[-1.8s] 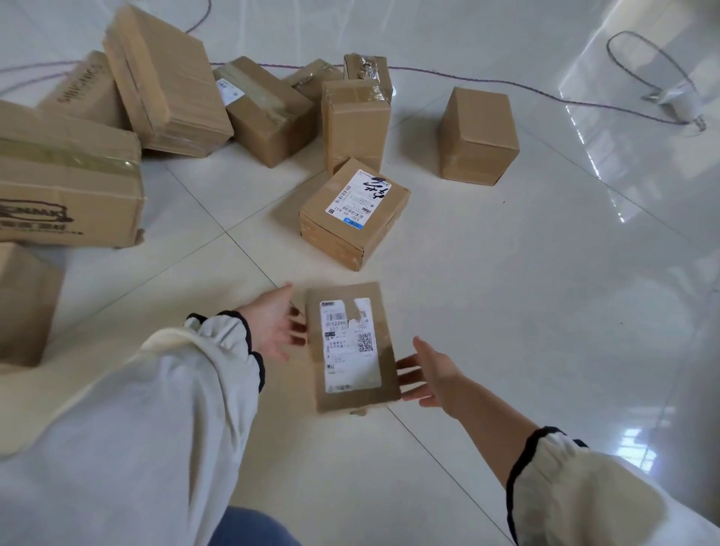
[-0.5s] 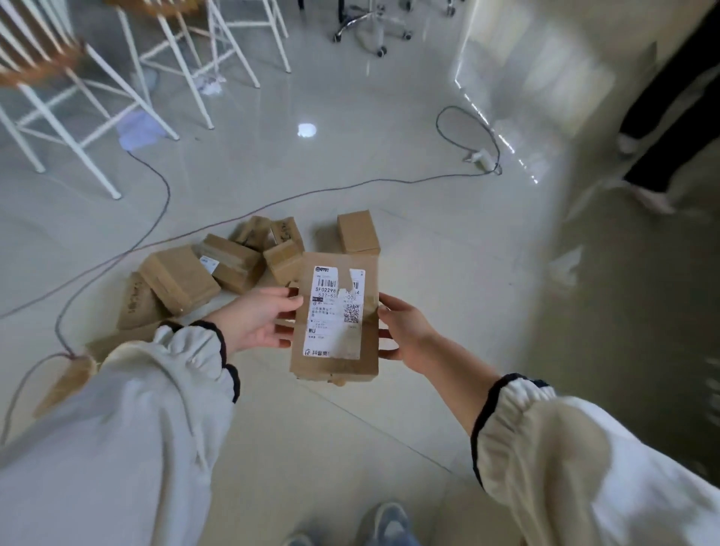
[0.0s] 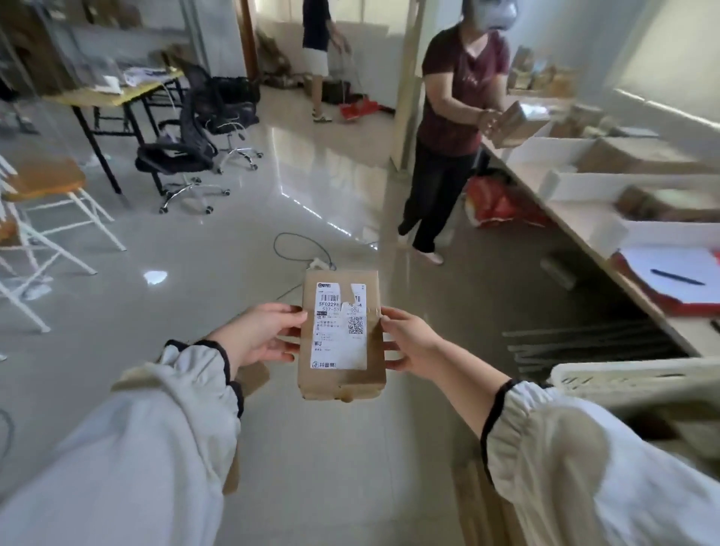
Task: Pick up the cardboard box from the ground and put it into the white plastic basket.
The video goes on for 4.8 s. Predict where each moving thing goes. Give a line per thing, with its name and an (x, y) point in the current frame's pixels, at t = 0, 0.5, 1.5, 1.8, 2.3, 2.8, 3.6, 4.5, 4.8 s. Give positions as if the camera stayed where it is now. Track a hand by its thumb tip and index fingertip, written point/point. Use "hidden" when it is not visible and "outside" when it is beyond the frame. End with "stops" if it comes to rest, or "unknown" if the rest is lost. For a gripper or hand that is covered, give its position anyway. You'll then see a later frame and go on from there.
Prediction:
cardboard box with torn white label: (341, 333) (623, 350) outside (699, 540) outside outside outside outside outside
left hand: (308, 319)/(307, 316) (581, 311)/(578, 310) outside (676, 500)/(697, 492) (626, 513)/(649, 507) (636, 522)/(650, 522) outside/(614, 544) (708, 511)/(694, 485) (701, 419)/(681, 391)
right hand: (380, 320)/(367, 311) (687, 358)/(668, 341) outside outside outside outside outside outside outside

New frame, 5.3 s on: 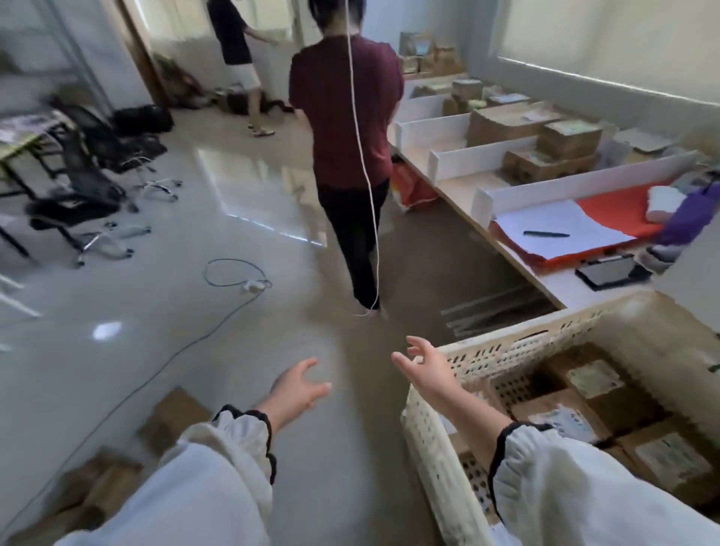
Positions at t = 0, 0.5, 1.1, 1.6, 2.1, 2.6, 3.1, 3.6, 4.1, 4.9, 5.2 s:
cardboard box with blue-marked label and black scribble: hidden (167, 522) (167, 522) (167, 522) (169, 516) (159, 540) (159, 545) (160, 538) (157, 540) (24, 526) outside
left hand: (328, 387)/(316, 361) outside/(57, 528) outside outside outside outside outside outside outside outside outside
right hand: (392, 353)/(406, 337) (173, 470)/(195, 436) (48, 519)/(71, 492) (150, 503)/(157, 489) (167, 491)/(172, 479) (178, 518)/(183, 526) (166, 507)/(166, 512) (158, 526)/(151, 507) (162, 530)/(161, 516) (27, 508)/(35, 486) outside

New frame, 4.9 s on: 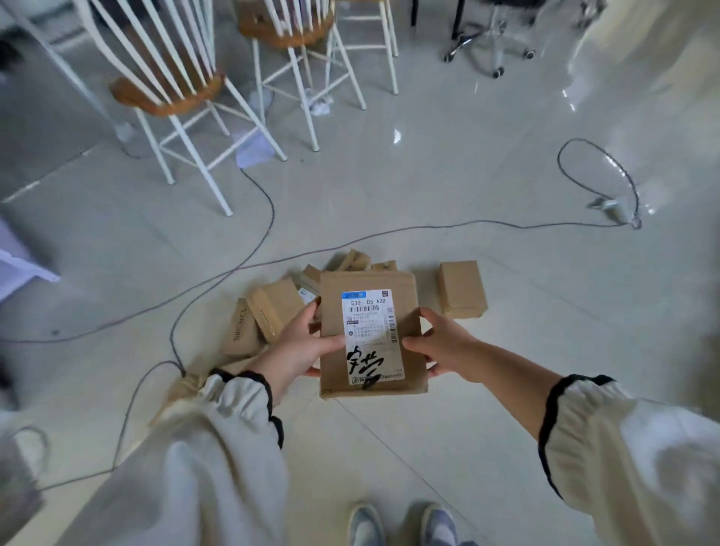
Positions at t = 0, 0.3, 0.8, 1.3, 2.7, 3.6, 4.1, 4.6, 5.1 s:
cardboard box with blue-marked label and black scribble: (371, 333) (382, 294) (636, 258) hidden hidden hidden hidden hidden hidden
left hand: (345, 339)/(324, 294) (344, 296)/(320, 251) (546, 217)/(541, 169) unknown
right hand: (403, 341)/(407, 312) (435, 316)/(448, 268) outside unknown

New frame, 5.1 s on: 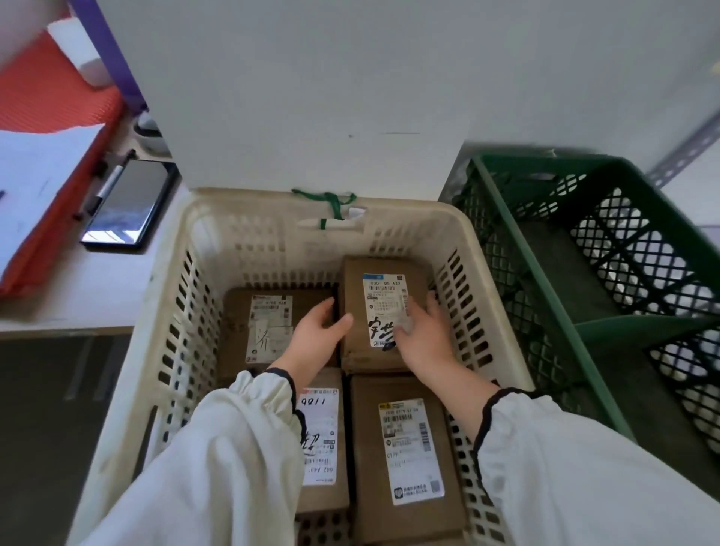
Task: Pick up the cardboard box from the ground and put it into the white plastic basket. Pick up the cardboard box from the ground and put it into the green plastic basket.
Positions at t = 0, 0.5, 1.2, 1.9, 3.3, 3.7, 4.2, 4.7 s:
left hand: (350, 316)/(331, 298) (238, 544)/(237, 525) outside/(281, 520) (237, 541)/(218, 447) unknown
right hand: (400, 323)/(408, 295) outside outside/(361, 542) (300, 530)/(311, 448) unknown

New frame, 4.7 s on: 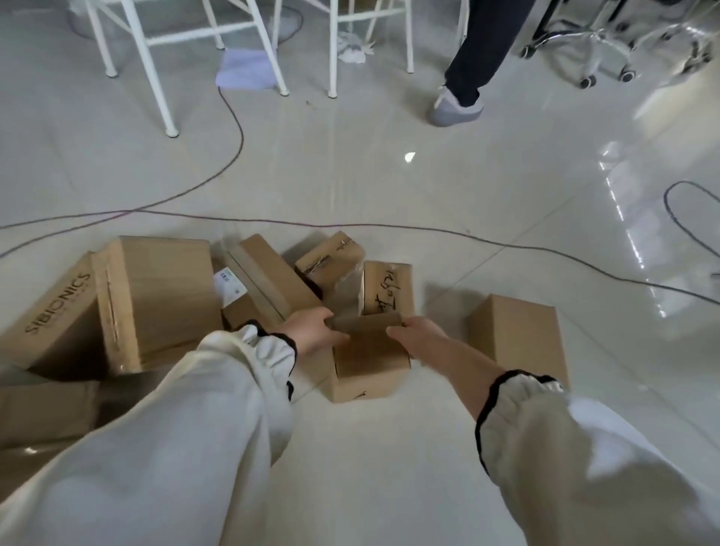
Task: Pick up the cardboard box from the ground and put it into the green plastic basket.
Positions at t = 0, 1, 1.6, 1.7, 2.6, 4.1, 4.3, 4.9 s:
cardboard box marked 7786: (367, 358) (324, 415) (324, 430) (325, 438) (333, 395) hidden hidden hidden
left hand: (350, 335)/(338, 323) (291, 410)/(297, 394) (291, 384)/(259, 391) (293, 388)/(265, 410) (308, 394)/(308, 374) unknown
right hand: (390, 329)/(392, 332) (353, 438)/(345, 447) (365, 390)/(363, 404) (368, 396)/(374, 416) (363, 386)/(364, 376) unknown

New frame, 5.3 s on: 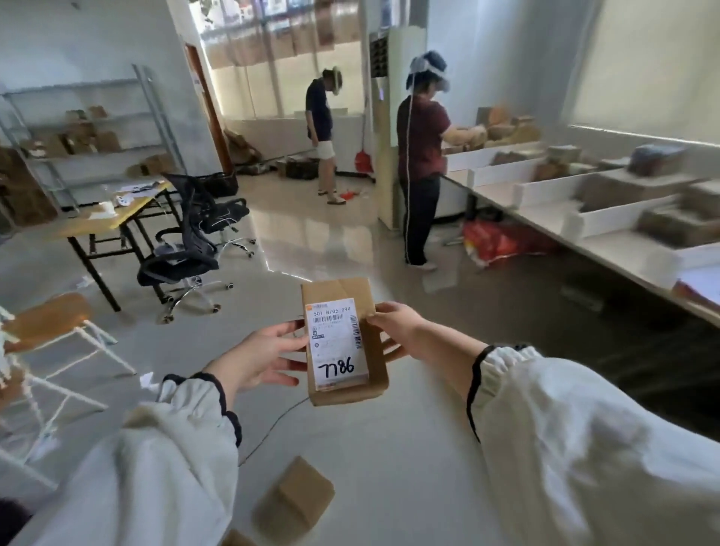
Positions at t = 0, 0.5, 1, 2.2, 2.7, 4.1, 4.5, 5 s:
cardboard box marked 7786: (343, 341) (680, 351) outside outside outside outside outside outside
left hand: (310, 339)/(307, 322) (637, 334)/(639, 323) outside outside outside outside outside outside
right hand: (369, 318)/(362, 318) outside outside outside unknown

